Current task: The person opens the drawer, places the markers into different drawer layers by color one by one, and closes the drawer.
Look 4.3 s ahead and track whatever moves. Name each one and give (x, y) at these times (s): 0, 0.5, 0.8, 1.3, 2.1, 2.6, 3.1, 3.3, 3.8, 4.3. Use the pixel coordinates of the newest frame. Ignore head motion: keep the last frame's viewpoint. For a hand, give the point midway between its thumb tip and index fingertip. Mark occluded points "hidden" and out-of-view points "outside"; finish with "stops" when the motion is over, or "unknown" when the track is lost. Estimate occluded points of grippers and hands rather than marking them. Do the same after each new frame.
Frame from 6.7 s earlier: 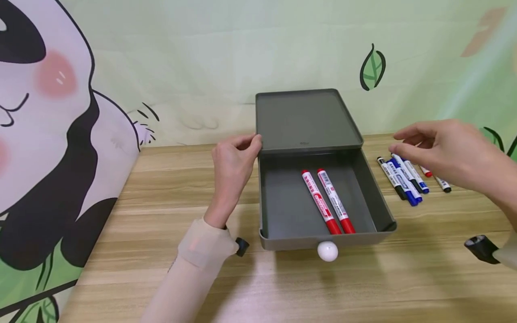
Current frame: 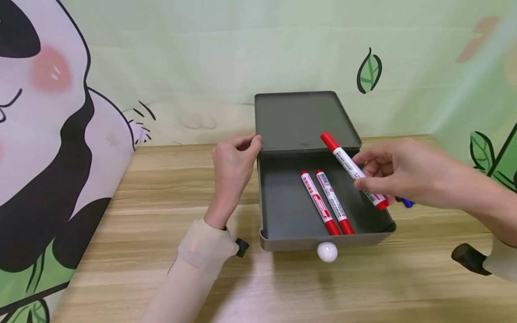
red-capped whiteboard marker: (354, 170) (329, 188) (321, 190) (298, 204) stops
right hand: (344, 178) (320, 193) (313, 191) (318, 191) (348, 213) (347, 236) (340, 246) (336, 248) (327, 251) (319, 251)

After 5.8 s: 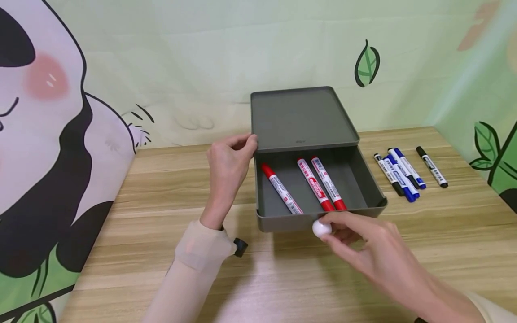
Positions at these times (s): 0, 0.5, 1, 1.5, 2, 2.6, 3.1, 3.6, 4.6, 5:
gray drawer with white knob: (317, 188) (315, 181) (311, 175) (308, 168) (306, 162) stops
right hand: (313, 228) (309, 211) (305, 194) (302, 181) (299, 172) (297, 167) (298, 166) (303, 179) (294, 185) (295, 189)

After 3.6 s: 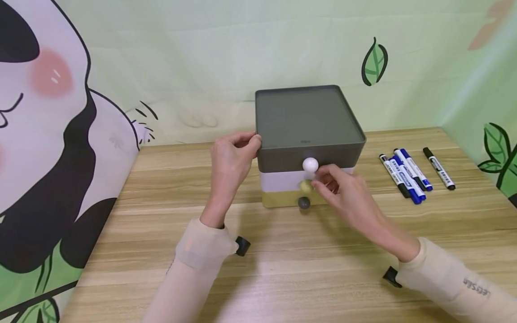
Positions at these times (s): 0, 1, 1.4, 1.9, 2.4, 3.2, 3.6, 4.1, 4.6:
white drawer with yellow knob: (305, 180) (306, 181) (307, 184) (310, 190) (312, 197) (315, 206) (315, 210) (316, 215) (317, 217)
right hand: (307, 179) (298, 186) (299, 190) (301, 201) (304, 218) (306, 236) (307, 245) (309, 257) (310, 262)

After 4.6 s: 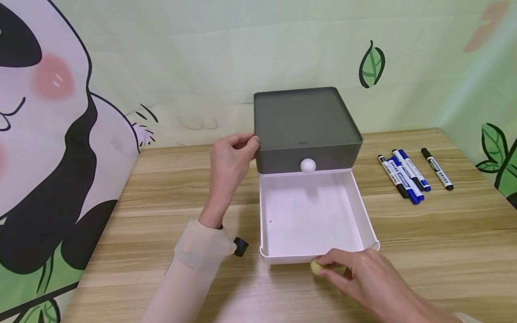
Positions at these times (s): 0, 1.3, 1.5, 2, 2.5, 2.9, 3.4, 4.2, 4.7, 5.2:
right hand: (308, 262) (347, 229) (356, 221) (381, 193) (402, 168) (408, 159) (395, 157) (379, 171) (378, 174) (372, 177)

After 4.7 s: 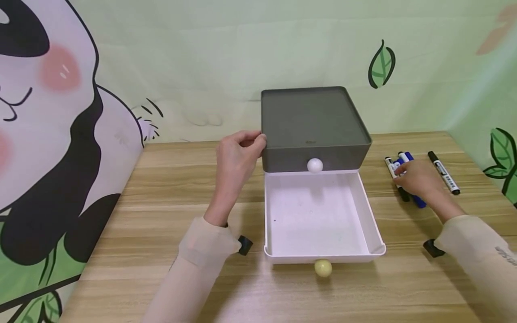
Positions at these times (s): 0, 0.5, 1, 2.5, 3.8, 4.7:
black-capped whiteboard marker: (397, 179) (393, 178) (391, 178) (424, 165) (383, 205) (346, 218)
right hand: (383, 176) (377, 178) (378, 182) (411, 169) (368, 202) (345, 203)

